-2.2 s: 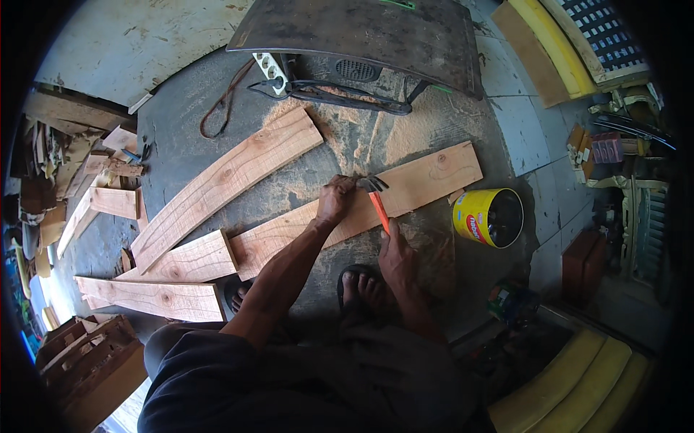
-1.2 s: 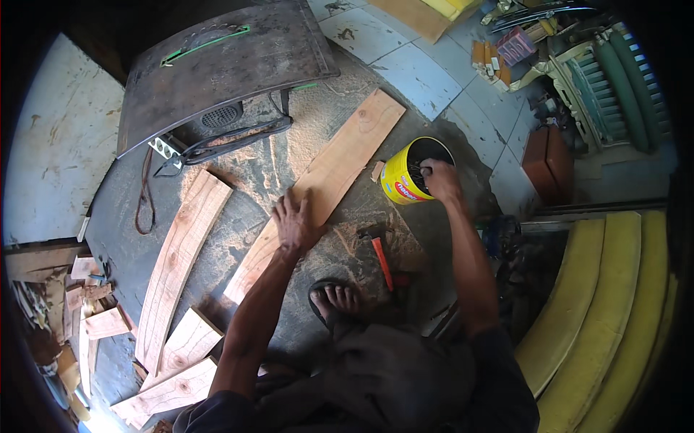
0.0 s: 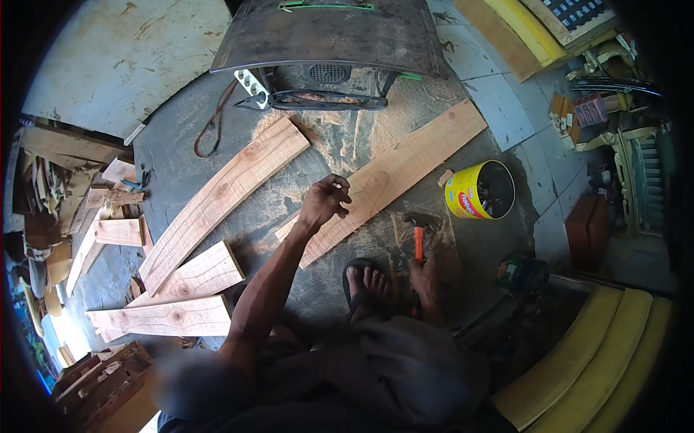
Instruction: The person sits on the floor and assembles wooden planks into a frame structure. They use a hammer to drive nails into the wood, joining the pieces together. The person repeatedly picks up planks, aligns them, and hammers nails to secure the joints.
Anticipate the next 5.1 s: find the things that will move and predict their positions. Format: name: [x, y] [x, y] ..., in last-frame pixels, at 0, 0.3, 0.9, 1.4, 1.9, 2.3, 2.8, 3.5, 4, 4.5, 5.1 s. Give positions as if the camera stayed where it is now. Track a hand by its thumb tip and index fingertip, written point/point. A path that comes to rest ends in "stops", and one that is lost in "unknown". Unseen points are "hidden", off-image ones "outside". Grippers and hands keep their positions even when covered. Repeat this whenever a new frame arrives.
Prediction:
claw hammer with orange handle: [419, 240] [396, 220] [369, 206] [398, 211] [364, 205] [342, 216] [317, 232] [324, 227] [368, 241] [409, 253] [409, 253]
wide wooden plank with nails: [382, 181] [382, 181] [382, 181] [382, 181] [382, 181] [382, 181] [382, 181] [382, 181] [381, 181] [376, 195] [330, 211]
long wooden plank: [219, 196] [219, 196] [219, 196] [219, 196] [219, 196] [219, 196] [219, 196] [219, 196] [220, 201] [251, 191] [210, 194]
small metal nail: [338, 185] [350, 192] [347, 201] [331, 197] [297, 214] [300, 218] [302, 219] [302, 220] hidden hidden hidden
left hand: [351, 193]/[351, 184] [352, 195]/[353, 193] [349, 200]/[353, 201] [332, 201]/[332, 195] [299, 217]/[300, 214] [303, 221]/[301, 218] [302, 225]/[301, 217] [305, 227]/[303, 218] [232, 210]/[225, 183] [283, 170]/[286, 165] [187, 214]/[187, 207]
right hand: [416, 262]/[422, 258] [391, 244]/[403, 237] [382, 234]/[390, 217] [399, 236]/[403, 226] [376, 231]/[374, 230] [359, 239]/[362, 230] [342, 248]/[342, 228] [352, 243]/[351, 228] [388, 241]/[375, 207] [376, 225]/[337, 203] [337, 239]/[294, 214]

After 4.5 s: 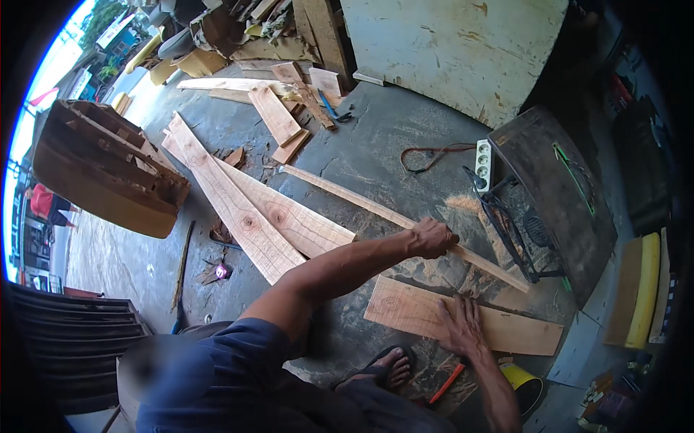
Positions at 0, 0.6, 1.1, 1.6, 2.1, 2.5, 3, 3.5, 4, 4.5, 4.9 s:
wide wooden plank with nails: [466, 323] [437, 303] [441, 250] [399, 255] [361, 270] [350, 267] [396, 194] [349, 200] [322, 201] [331, 219] [328, 218]
long wooden plank: [403, 222] [374, 186] [279, 187] [280, 175] [277, 175] [277, 176] [308, 180] [274, 148] [288, 157] [303, 167] [330, 190]
left hand: [445, 243]/[448, 242] [350, 179]/[356, 175] [246, 189]/[252, 183] [259, 168]/[263, 162] [257, 171]/[262, 161] [257, 172]/[260, 163] [332, 197]/[344, 187] [334, 205]/[338, 184] [233, 137]/[247, 142] [262, 150]/[267, 147] [262, 145]/[267, 141]
right hand: [445, 340]/[445, 302] [421, 322]/[422, 279] [432, 280]/[443, 226] [393, 284]/[394, 230] [363, 298]/[363, 253] [382, 303]/[383, 260] [407, 255]/[413, 179] [344, 237]/[359, 183] [313, 233]/[324, 177] [307, 231]/[318, 187] [302, 228]/[317, 184]

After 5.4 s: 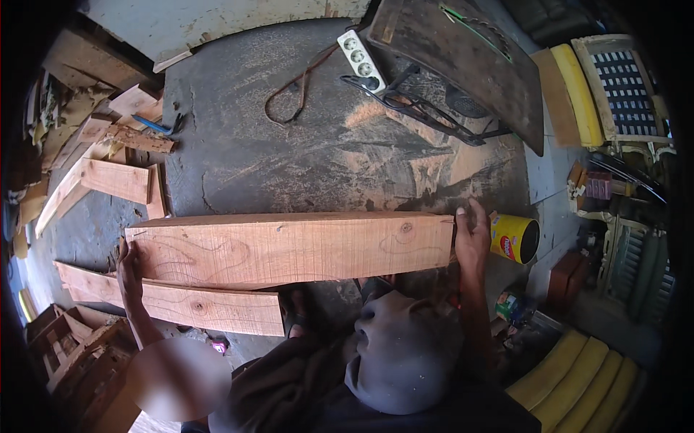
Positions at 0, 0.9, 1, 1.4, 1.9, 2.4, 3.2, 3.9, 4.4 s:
wide wooden plank with nails: [293, 250] [305, 265] [304, 264] [304, 264] [301, 263] [303, 262] [303, 262] [308, 259] [315, 252]
long wooden plank: [293, 216] [306, 227] [305, 227] [305, 227] [304, 225] [303, 225] [304, 224] [313, 222] [301, 220]
left hand: [131, 242]/[135, 235] [123, 256]/[126, 247] [122, 255]/[125, 249] [122, 254]/[127, 251] [121, 253]/[126, 248] [123, 253]/[126, 247] [124, 253]/[126, 247] [211, 211]/[216, 184] [389, 229]/[386, 221]
right hand: [457, 214]/[458, 205] [449, 245]/[440, 235] [449, 243]/[440, 234] [443, 243]/[442, 231] stops

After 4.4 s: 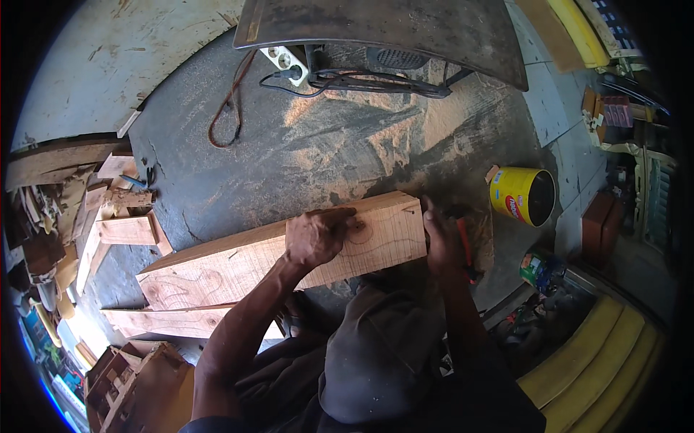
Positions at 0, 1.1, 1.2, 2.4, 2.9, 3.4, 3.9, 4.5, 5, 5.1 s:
claw hammer with orange handle: [465, 240] [528, 310] [442, 246] [431, 226] [434, 224] [428, 227] [426, 246] [420, 232] [420, 232] [429, 233]
wide wooden plank with nails: [284, 260] [280, 255] [275, 258] [314, 251] stops
long wooden plank: [266, 233] hidden hidden [407, 198] stops
left hand: [352, 222]/[350, 212] [353, 210]/[353, 204] [355, 209]/[354, 203] [331, 213]/[329, 205] [328, 215]/[328, 206] [331, 214]/[332, 205] stops
right hand: [430, 215]/[432, 201] [480, 302]/[501, 286] [454, 277]/[477, 267] [435, 248]/[424, 250] [435, 248]/[425, 250] [431, 250]/[421, 251] [438, 260]/[433, 250] [435, 237]/[425, 227] [435, 242]/[427, 228] [448, 248]/[442, 235]

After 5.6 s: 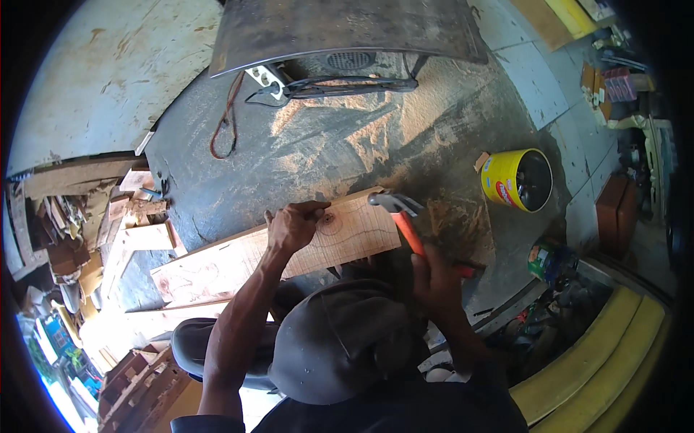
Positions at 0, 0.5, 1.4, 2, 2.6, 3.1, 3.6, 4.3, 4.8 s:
claw hammer with orange handle: [406, 227] [578, 313] [427, 229] [445, 222] [444, 209] [449, 225] stops
wide wooden plank with nails: [276, 254] [264, 256] [264, 255] [260, 256] [276, 272] [268, 272] [264, 282] [256, 279] [287, 242]
long wooden plank: hidden hidden hidden hidden [269, 236] [273, 236] [253, 243] [239, 241] [273, 213]
left hand: [322, 211]/[324, 206] [322, 208]/[327, 204] [331, 207]/[335, 205] [329, 208]/[329, 203] [339, 246]/[338, 232] [129, 248]/[133, 238] [171, 287]/[179, 284] [164, 283]/[170, 278] [177, 255]/[188, 255]
right hand: [418, 260]/[421, 247] [482, 305]/[474, 265] [415, 262]/[425, 258] [410, 253]/[422, 246] [431, 224]/[441, 212] [406, 222]/[408, 216] [409, 205]/[419, 196] [415, 217]/[425, 200] [482, 148]/[474, 155]

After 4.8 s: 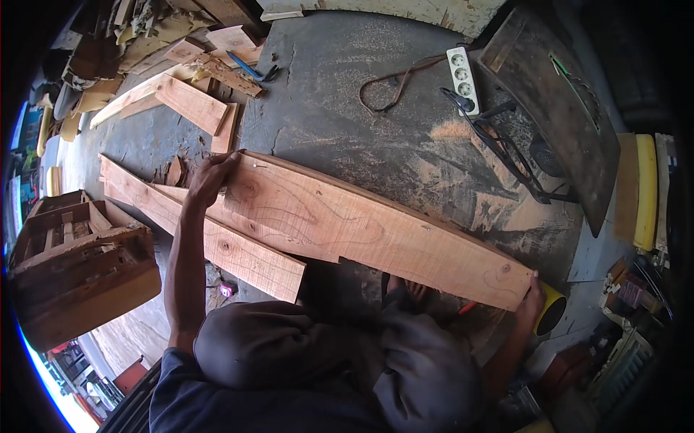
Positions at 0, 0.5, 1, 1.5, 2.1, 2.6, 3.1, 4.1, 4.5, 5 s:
claw hammer with orange handle: [466, 307] [466, 307] [466, 307] [480, 313] [504, 323] [503, 282] [468, 271] [476, 251] [450, 280] [406, 293]
wide wooden plank with nails: [374, 235] [397, 243] [395, 249] [403, 256] [403, 244] [402, 236] [402, 233] [416, 229] [399, 223] [368, 241]
long wooden plank: [377, 198] [405, 208] [406, 215] [415, 222] [413, 213] hidden hidden hidden hidden [390, 211]
left hand: [236, 153]/[243, 159] [255, 159]/[272, 158] [250, 164]/[264, 169] [258, 160]/[271, 163] [255, 159]/[267, 163] [258, 156]/[268, 159] [263, 152]/[272, 154] [273, 144]/[281, 147] [266, 148]/[277, 150] [266, 180]/[279, 193]
right hand: [539, 274]/[528, 272] [548, 276]/[539, 274] [547, 280]/[538, 278] [464, 317]/[469, 311] [478, 330]/[482, 328] [479, 319]/[481, 305] [471, 301]/[472, 302] [458, 286]/[462, 289] [411, 388]/[413, 373] [357, 373]/[356, 360]

